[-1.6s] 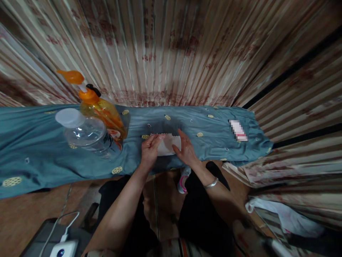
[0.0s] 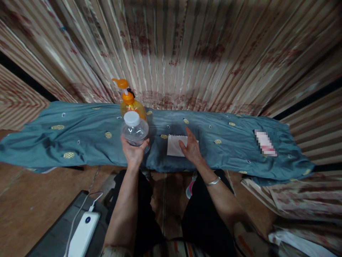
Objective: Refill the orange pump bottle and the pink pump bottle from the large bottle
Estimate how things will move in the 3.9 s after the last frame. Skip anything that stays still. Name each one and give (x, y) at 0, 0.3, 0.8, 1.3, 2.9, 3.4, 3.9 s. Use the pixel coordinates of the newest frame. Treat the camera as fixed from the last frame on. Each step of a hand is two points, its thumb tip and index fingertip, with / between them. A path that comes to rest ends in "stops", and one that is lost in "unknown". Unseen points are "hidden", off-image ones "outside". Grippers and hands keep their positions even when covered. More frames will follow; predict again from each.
large clear plastic bottle: (135, 133) (148, 132) (143, 136) (141, 134) (148, 135) stops
white bottle cap: (131, 118) (148, 118) (140, 119) (137, 117) (142, 118) stops
left hand: (149, 138)/(129, 130) (158, 141)/(141, 130) (154, 141)/(136, 130) (152, 140)/(135, 130) (158, 142)/(143, 129) stops
right hand: (177, 140)/(182, 128) (176, 140)/(181, 129) (128, 123)/(136, 112) (128, 121)/(132, 117) (131, 121)/(141, 120) unknown

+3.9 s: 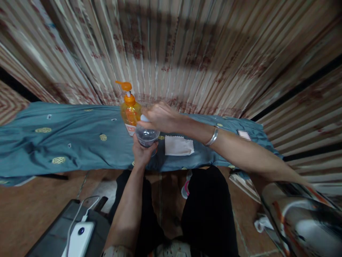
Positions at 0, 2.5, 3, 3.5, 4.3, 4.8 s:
white bottle cap: (144, 118) hidden hidden (144, 120) (209, 143) hidden
right hand: (135, 122)/(142, 120) (140, 122)/(143, 120) (143, 120)/(143, 121) (147, 122)/(143, 120) (204, 141)/(207, 139) (183, 121)/(187, 115)

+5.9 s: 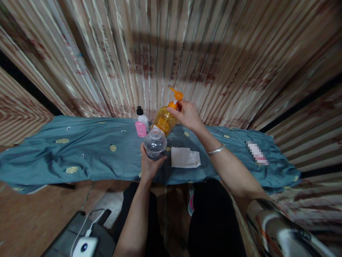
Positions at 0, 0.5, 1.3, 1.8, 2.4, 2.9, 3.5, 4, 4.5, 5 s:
orange translucent bottle: (164, 122) (200, 138) (193, 155) (200, 167) (196, 160) (195, 162) (196, 160) stops
orange pump head with tube: (175, 101) (224, 107) (207, 125) (209, 128) (209, 128) (209, 127) (209, 128) (209, 128) (211, 128) (212, 129)
left hand: (166, 156)/(146, 141) (198, 166)/(172, 136) (197, 171)/(188, 155) (206, 177)/(198, 166) (201, 174)/(192, 158) (202, 174)/(192, 159) (201, 174)/(191, 157) stops
right hand: (167, 108)/(172, 110) (215, 113)/(214, 117) (194, 131)/(194, 135) (205, 133)/(197, 134) (205, 132)/(201, 134) (206, 135)/(201, 132) (203, 135)/(200, 133) (205, 136)/(200, 132) (207, 135)/(202, 132) (208, 135)/(204, 131)

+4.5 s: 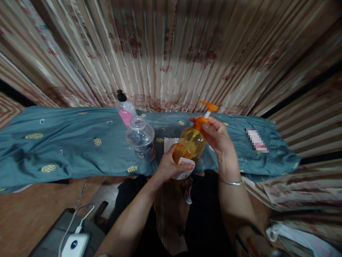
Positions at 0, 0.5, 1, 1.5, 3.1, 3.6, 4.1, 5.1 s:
orange translucent bottle: (189, 151) (189, 150) (190, 149) (190, 145) hidden (181, 129) (181, 133) (181, 134)
orange pump head with tube: (206, 115) (208, 115) (217, 111) (301, 68) (209, 125) (211, 126) stops
right hand: (201, 124)/(196, 120) (202, 123)/(198, 119) (211, 119)/(206, 117) (286, 76)/(275, 80) (205, 128)/(208, 122) (208, 134)/(213, 124) (198, 144)/(203, 133) (145, 160)/(148, 144)

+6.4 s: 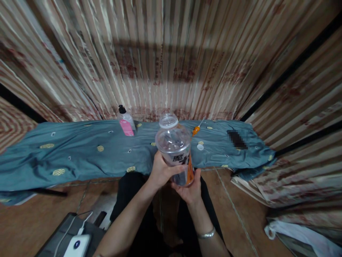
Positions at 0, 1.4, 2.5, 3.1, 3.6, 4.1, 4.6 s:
large clear plastic bottle: (175, 148) (205, 153) (195, 124) (197, 128) (197, 127) (197, 125) (199, 125)
orange translucent bottle: hidden (171, 137) (169, 139) (173, 141) (176, 142) (175, 142) (174, 143)
left hand: (192, 167)/(181, 153) (178, 147)/(166, 132) (169, 142)/(167, 133) unknown
right hand: (196, 168)/(179, 165) (215, 170)/(200, 163) (203, 139)/(191, 136) (203, 142)/(195, 139) (203, 140)/(196, 138) stops

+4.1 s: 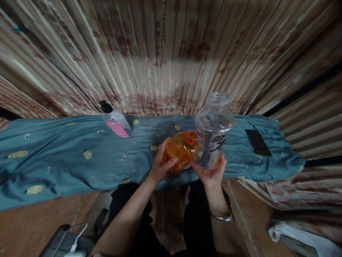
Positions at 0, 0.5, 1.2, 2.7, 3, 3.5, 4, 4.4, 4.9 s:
large clear plastic bottle: (213, 131) (218, 133) (233, 154) (258, 162) (240, 165) (229, 171) (226, 167) (226, 167) (222, 170)
orange translucent bottle: (182, 151) (179, 153) (175, 144) (183, 142) (180, 143) (183, 143) stops
left hand: (177, 158)/(172, 139) (179, 163)/(173, 146) (180, 155)/(170, 139) (185, 157)/(173, 139) (183, 157)/(172, 140) (186, 156)/(174, 139) (184, 156)/(173, 139) (184, 156)/(173, 139) (182, 157)/(174, 141)
right hand: (220, 153)/(208, 148) (225, 155)/(211, 148) (240, 181)/(216, 164) (252, 195)/(219, 171) (246, 190)/(219, 172) (248, 197)/(226, 179) (247, 192)/(225, 179) (250, 195)/(227, 180) (248, 195)/(229, 180)

